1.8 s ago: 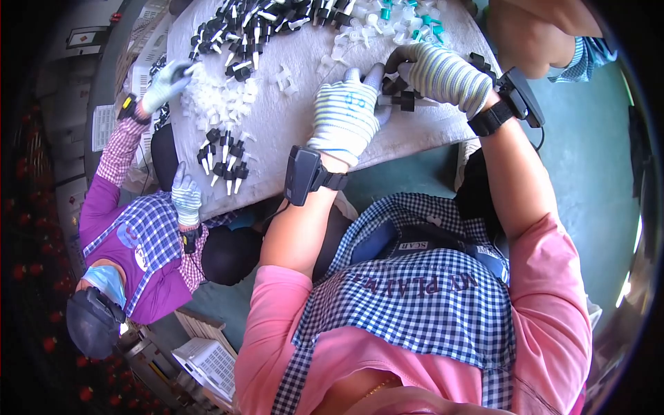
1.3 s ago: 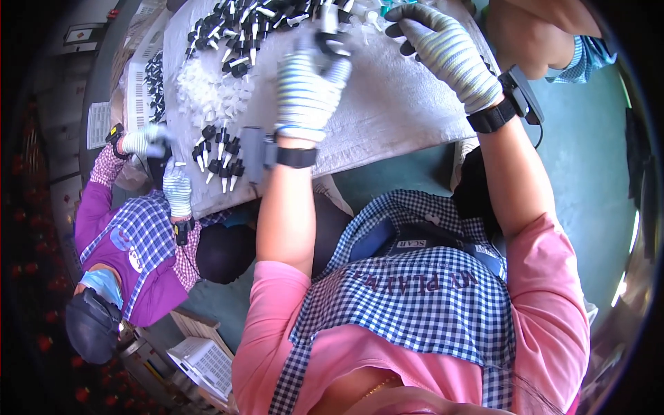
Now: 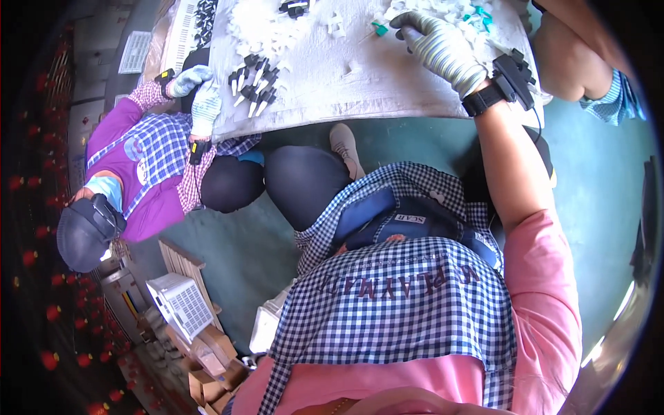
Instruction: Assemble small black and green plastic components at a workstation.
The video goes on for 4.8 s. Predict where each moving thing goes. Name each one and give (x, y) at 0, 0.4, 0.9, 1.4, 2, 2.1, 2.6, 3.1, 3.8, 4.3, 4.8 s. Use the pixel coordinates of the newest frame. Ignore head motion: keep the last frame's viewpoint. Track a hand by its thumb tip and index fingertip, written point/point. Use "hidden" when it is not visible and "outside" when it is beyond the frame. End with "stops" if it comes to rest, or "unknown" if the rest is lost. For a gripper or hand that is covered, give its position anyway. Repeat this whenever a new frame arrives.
black pump with white stem: hidden hidden hidden hidden hidden hidden hidden (354, 24) (347, 49) (342, 42) (371, 62)
left hand: (200, 309)/(208, 301) (215, 289)/(218, 283) (248, 114)/(228, 101) (355, 51)/(320, 29) outside (433, 4)/outside outside (366, 34)/(356, 10) (354, 53)/(344, 35) (353, 50)/(342, 24) (341, 78)/(343, 54)
right hand: (407, 29)/(396, 24) (401, 36)/(390, 29) (358, 93)/(340, 85) (376, 82)/(372, 75) (377, 78)/(380, 78) (375, 80)/(378, 80) (368, 79)/(371, 82) (375, 85)/(369, 78) (385, 62)/(382, 54) (375, 48)/(364, 24) (386, 62)/(382, 54)

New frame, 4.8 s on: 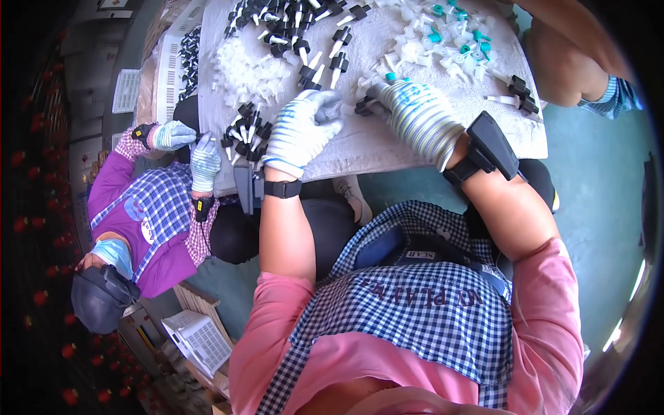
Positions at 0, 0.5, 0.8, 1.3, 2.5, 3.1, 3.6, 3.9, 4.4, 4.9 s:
black pump with white stem: (365, 105) (355, 99) (352, 96) (349, 97) (354, 143) hidden hidden hidden (354, 150) hidden
left hand: (336, 125)/(335, 99) (327, 99)/(326, 83) (322, 95)/(320, 79) (320, 96)/(317, 79) (356, 106)/(362, 112) (365, 106)/(371, 118) (391, 115)/(371, 119) (382, 111)/(374, 113) (340, 83)/(333, 80) (340, 78)/(331, 57)
right hand: (381, 104)/(375, 94) (371, 101)/(375, 96) (367, 99)/(372, 94) (365, 101)/(372, 96) (361, 145)/(364, 142) (349, 166)/(349, 150) (348, 164)/(347, 151) (351, 166)/(353, 156) (334, 162)/(344, 145) (356, 102)/(352, 95)

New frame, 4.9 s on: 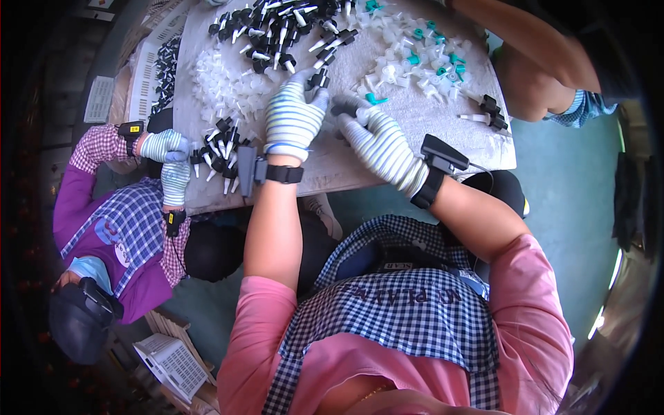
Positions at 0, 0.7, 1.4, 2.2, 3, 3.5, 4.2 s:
black pump with white stem: (319, 79) (354, 109) (338, 121) (343, 138) hidden hidden hidden
left hand: (322, 93)/(314, 71) (326, 133)/(319, 111) (317, 116)/(323, 100) (319, 123)/(326, 101) (343, 136)/(356, 98) (362, 109)/(346, 121) (299, 112)/(293, 96)
right hand: (340, 119)/(334, 111) (333, 121)/(337, 108) (331, 143)/(341, 128) (332, 152)/(341, 140) (339, 174)/(330, 151) (342, 169)/(332, 148) (389, 122)/(384, 106)

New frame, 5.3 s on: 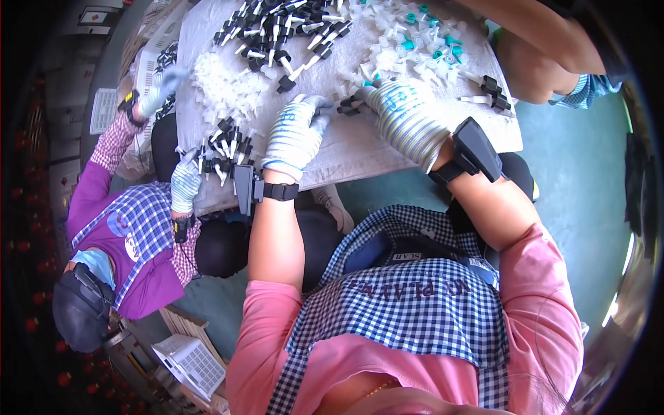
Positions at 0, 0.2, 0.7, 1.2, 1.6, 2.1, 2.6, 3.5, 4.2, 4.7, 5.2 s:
black pump with white stem: (350, 105) (350, 104) (337, 99) (318, 136) hidden hidden hidden hidden hidden hidden hidden
black pump with white stem: (285, 83) (285, 83) (285, 83) (285, 83) (285, 83) (285, 83) (285, 83) (290, 89) (355, 78) (348, 75) (347, 77)
left hand: (325, 118)/(326, 104) (325, 114)/(324, 100) (310, 106)/(311, 91) (267, 94)/(288, 75) (350, 115)/(333, 114) (360, 117)/(339, 115) (357, 110)/(341, 115) (309, 86)/(299, 73) (343, 104)/(342, 82) (328, 89)/(327, 76) (329, 95)/(323, 75)
right hand: (378, 107)/(366, 93) (375, 106)/(365, 92) (355, 105)/(355, 96) (328, 145)/(333, 136) (337, 160)/(332, 142) (332, 166)/(333, 149) (331, 169)/(333, 152) (367, 84)/(368, 54) (344, 89)/(352, 66) (339, 89)/(340, 69) (347, 87)/(346, 81)

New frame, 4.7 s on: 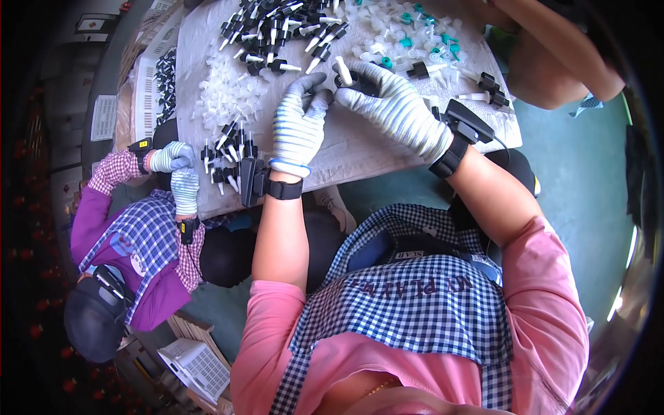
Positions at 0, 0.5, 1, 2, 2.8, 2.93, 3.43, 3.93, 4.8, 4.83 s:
black pump with white stem: (348, 81) (347, 83) (345, 89) (333, 129) (331, 132) (331, 133) (330, 135) (382, 73) hidden hidden
black pump with white stem: (322, 53) (322, 53) (322, 53) (322, 53) (322, 53) (322, 53) (322, 53) (321, 60) (381, 52) (379, 54)
left hand: (327, 92)/(324, 79) (328, 100)/(321, 80) (326, 103)/(318, 82) (281, 90)/(306, 82) (360, 98)/(342, 118) (357, 97)/(341, 117) (312, 74)/(331, 84) (331, 81)/(332, 66) (359, 103)/(357, 88) (361, 105)/(359, 91)
right hand: (340, 95)/(338, 72) (347, 92)/(346, 85) (346, 106)/(348, 82) (329, 146)/(330, 124) (340, 158)/(331, 145) (338, 156)/(329, 144) (327, 150)/(320, 124) (385, 100)/(389, 95) (365, 66)/(364, 51) (364, 68)/(364, 52)

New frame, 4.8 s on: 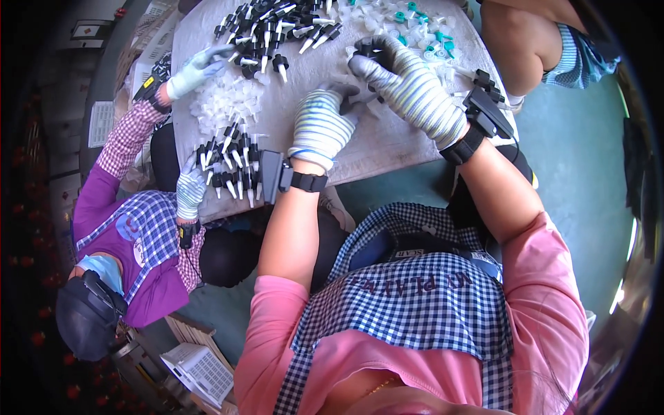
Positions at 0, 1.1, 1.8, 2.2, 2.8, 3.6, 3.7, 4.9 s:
black pump with white stem: (365, 50) (348, 112) hidden hidden (332, 127) (363, 103) (363, 103) hidden
black pump with white stem: (280, 63) (280, 63) (280, 63) (280, 63) (280, 63) (358, 70) (354, 69) (341, 112)
left hand: (356, 105)/(354, 91) (323, 105)/(325, 96) (354, 94)/(340, 111) (380, 91)/(353, 109) (308, 76)/(300, 71) (333, 94)/(343, 89) (331, 91)/(340, 84) (313, 89)/(317, 81)
right hand: (353, 65)/(356, 52) (334, 126)/(341, 107) (327, 159)/(324, 135) (334, 152)/(331, 133) (328, 142)/(334, 118) (348, 78)/(348, 75) (349, 73)/(347, 72) (325, 132)/(331, 118)

